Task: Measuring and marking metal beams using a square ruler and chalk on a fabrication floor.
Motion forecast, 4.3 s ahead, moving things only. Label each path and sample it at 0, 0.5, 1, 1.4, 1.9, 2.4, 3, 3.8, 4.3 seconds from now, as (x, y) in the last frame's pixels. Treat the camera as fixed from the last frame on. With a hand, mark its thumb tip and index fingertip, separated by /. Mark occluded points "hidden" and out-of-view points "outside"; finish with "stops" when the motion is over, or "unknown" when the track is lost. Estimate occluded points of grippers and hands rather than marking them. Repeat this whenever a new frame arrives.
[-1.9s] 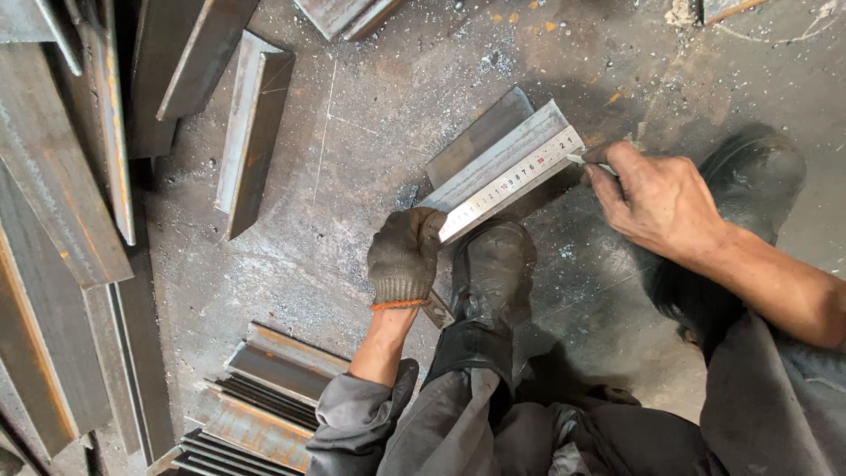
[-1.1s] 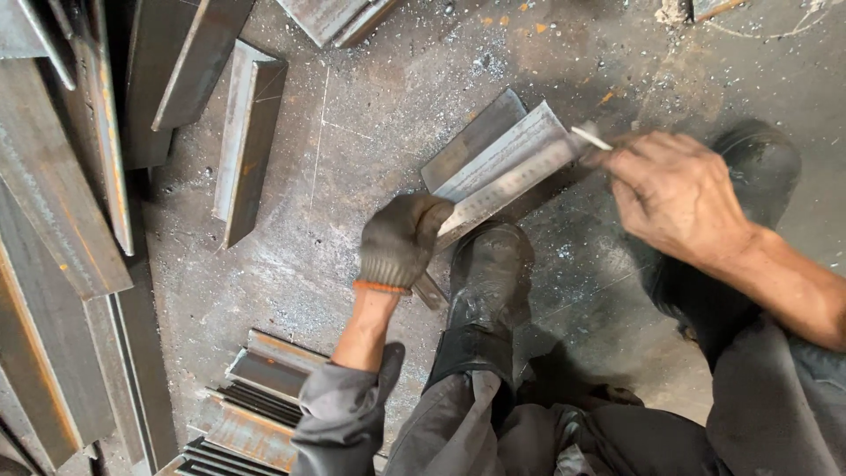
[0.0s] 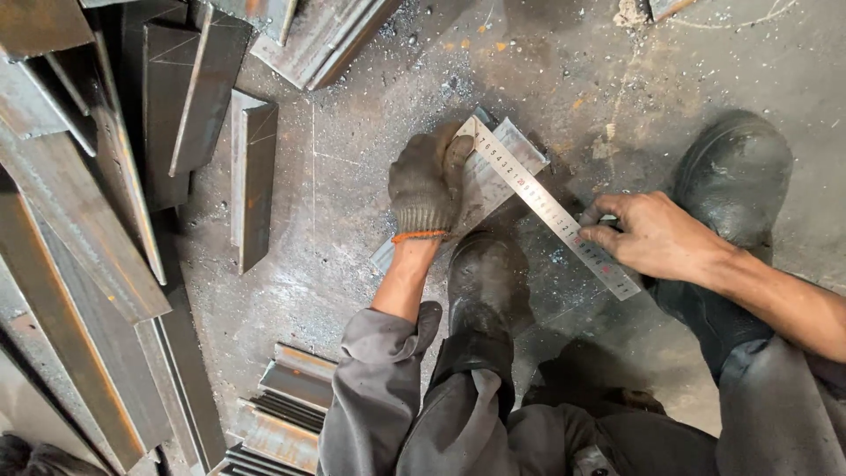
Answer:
steel square ruler: (533, 193) (533, 197) (528, 199) (525, 197) (531, 172) (529, 168) (534, 166) (531, 168) (508, 158)
white chalk stick: hidden (595, 161) (506, 140) (546, 151) (593, 164) (590, 174) (574, 158) (550, 134) (485, 128)
left hand: (468, 141)/(457, 122) (496, 157)/(460, 122) (493, 156)/(459, 128) (494, 156)/(459, 128) (485, 145)/(456, 128) (482, 142)/(454, 132) (483, 139)/(454, 141) stops
right hand: (580, 235)/(586, 226) (606, 198)/(598, 184) (522, 159)/(530, 147) (571, 197)/(577, 195) (612, 195)/(613, 187) (603, 197)/(605, 189) (599, 192)/(601, 182) (571, 152)/(558, 127) (511, 137)/(502, 127)

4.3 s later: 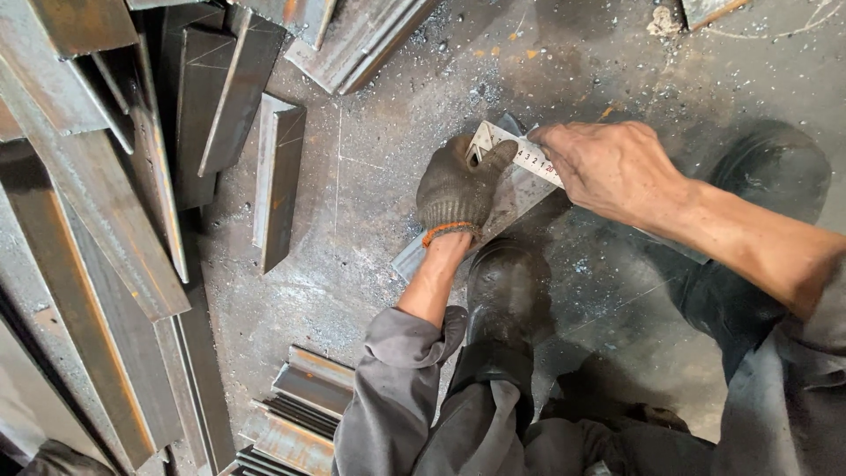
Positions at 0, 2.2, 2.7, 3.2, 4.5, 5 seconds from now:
steel square ruler: (545, 168) hidden (668, 123) (626, 123) (631, 123) (655, 121)
gray steel angle iron: hidden hidden outside outside (436, 36) (524, 63)
left hand: (516, 148)/(483, 148) (325, 465)/outside (277, 174)/(232, 164) outside (477, 213)/(386, 133) (520, 173)/(556, 71)

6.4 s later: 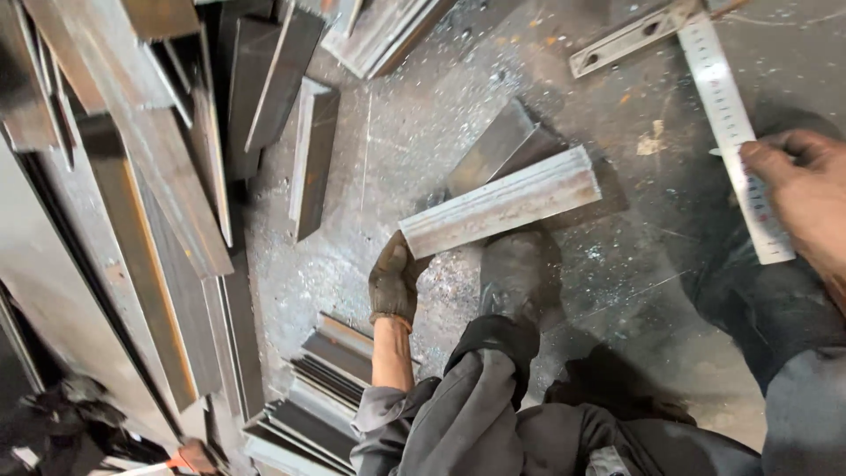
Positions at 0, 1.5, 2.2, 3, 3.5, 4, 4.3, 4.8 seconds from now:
steel square ruler: (720, 106) (551, 254) (511, 207) stops
white chalk stick: hidden (601, 217) (637, 165) (603, 193) stops
left hand: (398, 247)/(402, 231) (518, 253)/(509, 241) (461, 239)/(455, 240) stops
right hand: (744, 152)/(744, 157) (618, 252)/(618, 253) (650, 182)/(643, 162) (604, 209)/(598, 155) (602, 207)/(596, 157) (615, 203)/(617, 185) (611, 206)/(612, 181) (613, 208)/(616, 186)

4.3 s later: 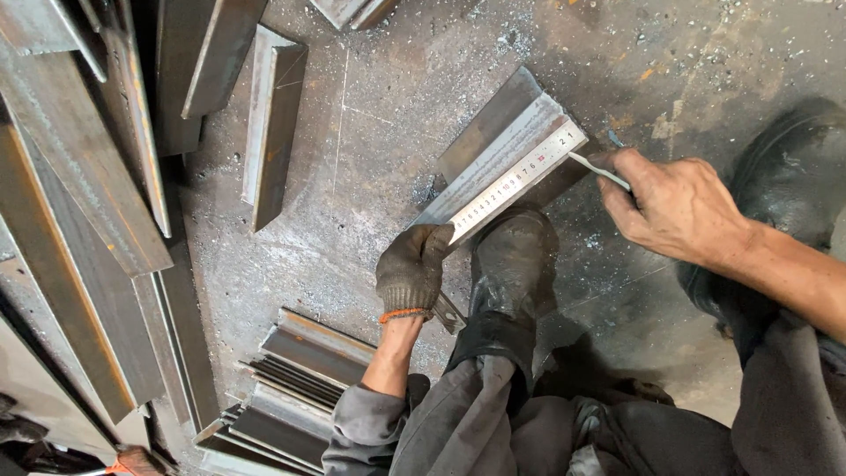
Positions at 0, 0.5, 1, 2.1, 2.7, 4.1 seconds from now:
steel square ruler: (498, 193) (499, 194) (498, 193) (556, 182) (558, 179) (564, 174)
white chalk stick: (599, 171) (597, 172) (599, 173) hidden (635, 217) (623, 196)
left hand: (448, 231)/(439, 229) (448, 232)/(438, 229) (446, 232)/(438, 231) (517, 138)/(486, 92) (523, 139)/(489, 94) (526, 133)/(498, 86)
right hand: (606, 188)/(605, 162) (607, 190)/(610, 167) (618, 189)/(631, 190) (599, 231)/(610, 222) (602, 231)/(610, 222) (655, 208)/(650, 194)

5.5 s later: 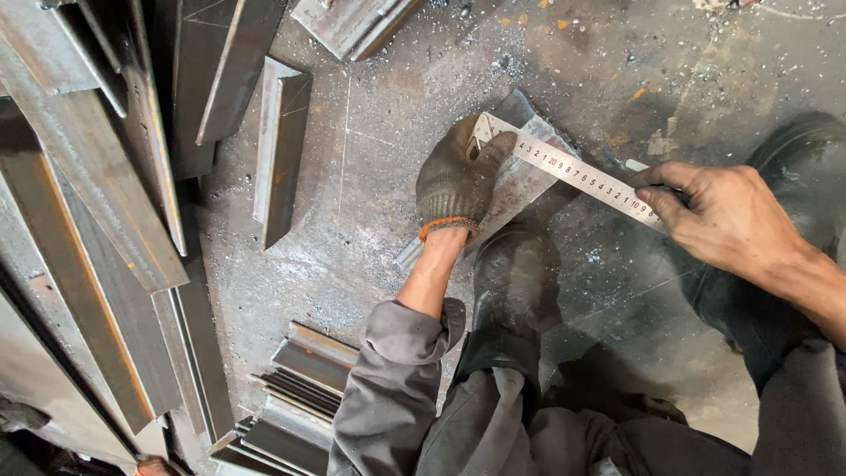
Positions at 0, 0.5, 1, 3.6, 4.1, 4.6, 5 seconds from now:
steel square ruler: (558, 164) (558, 166) (547, 164) hidden hidden (616, 106) (617, 115)
white chalk stick: (638, 165) (636, 168) (542, 139) hidden hidden (701, 164) (710, 164)
rust-stained steel angle iron: hidden hidden hidden hidden outside outside (368, 101)
left hand: (513, 139)/(486, 120) (511, 143)/(484, 123) (512, 143)/(488, 125) (313, 392)/(281, 394) (290, 125)/(255, 110) outside (343, 214)/(329, 202)
right hand: (642, 199)/(646, 185) (640, 199)/(645, 189) (574, 156)/(569, 136) unknown

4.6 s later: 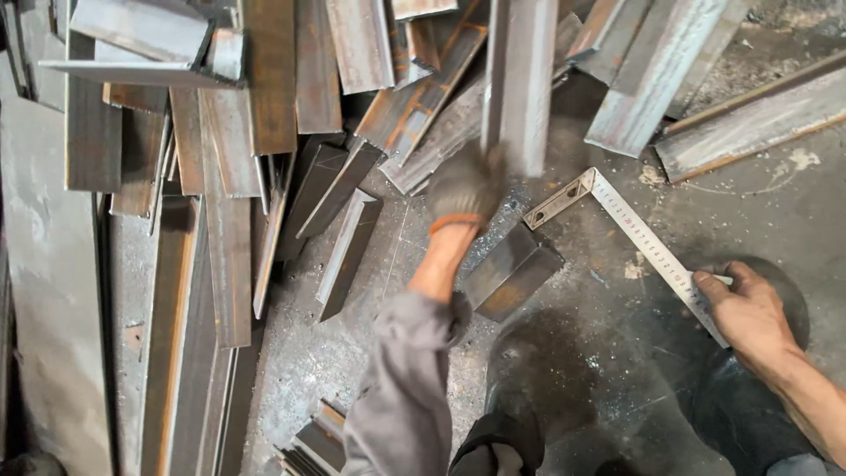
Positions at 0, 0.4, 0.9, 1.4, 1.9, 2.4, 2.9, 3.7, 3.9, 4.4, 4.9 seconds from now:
steel square ruler: (637, 233) (641, 240) (673, 231) (689, 235) (672, 229) (678, 224) (691, 222) (582, 334) (548, 364) (547, 335) (545, 338)
white chalk stick: (716, 279) (727, 280) (763, 282) (779, 295) (769, 286) (776, 280) (775, 276) (701, 347) (628, 350) (701, 312) (645, 342)
rust-stained steel angle iron: (518, 79) (452, 219) (466, 241) (487, 228) (512, 261) (515, 269) (524, 296) (508, 309) stops
left hand: (503, 148)/(485, 155) (425, 294)/(415, 286) (438, 322)/(421, 308) (451, 252)/(447, 233) (482, 312)/(467, 289) (511, 338)/(475, 261) (512, 348)/(478, 306) (441, 369)/(446, 344) (481, 383)/(488, 372) (499, 382)/(504, 369) (481, 366)/(484, 354)
right hand: (699, 277)/(700, 276) (703, 284)/(704, 285) (738, 277)/(743, 282) (748, 280)/(749, 286) (742, 278)/(745, 280) (750, 271)/(757, 276) (753, 268)/(758, 273) (685, 345)/(692, 347) (643, 365)/(660, 359) (700, 315)/(710, 319) (653, 339)/(636, 296)

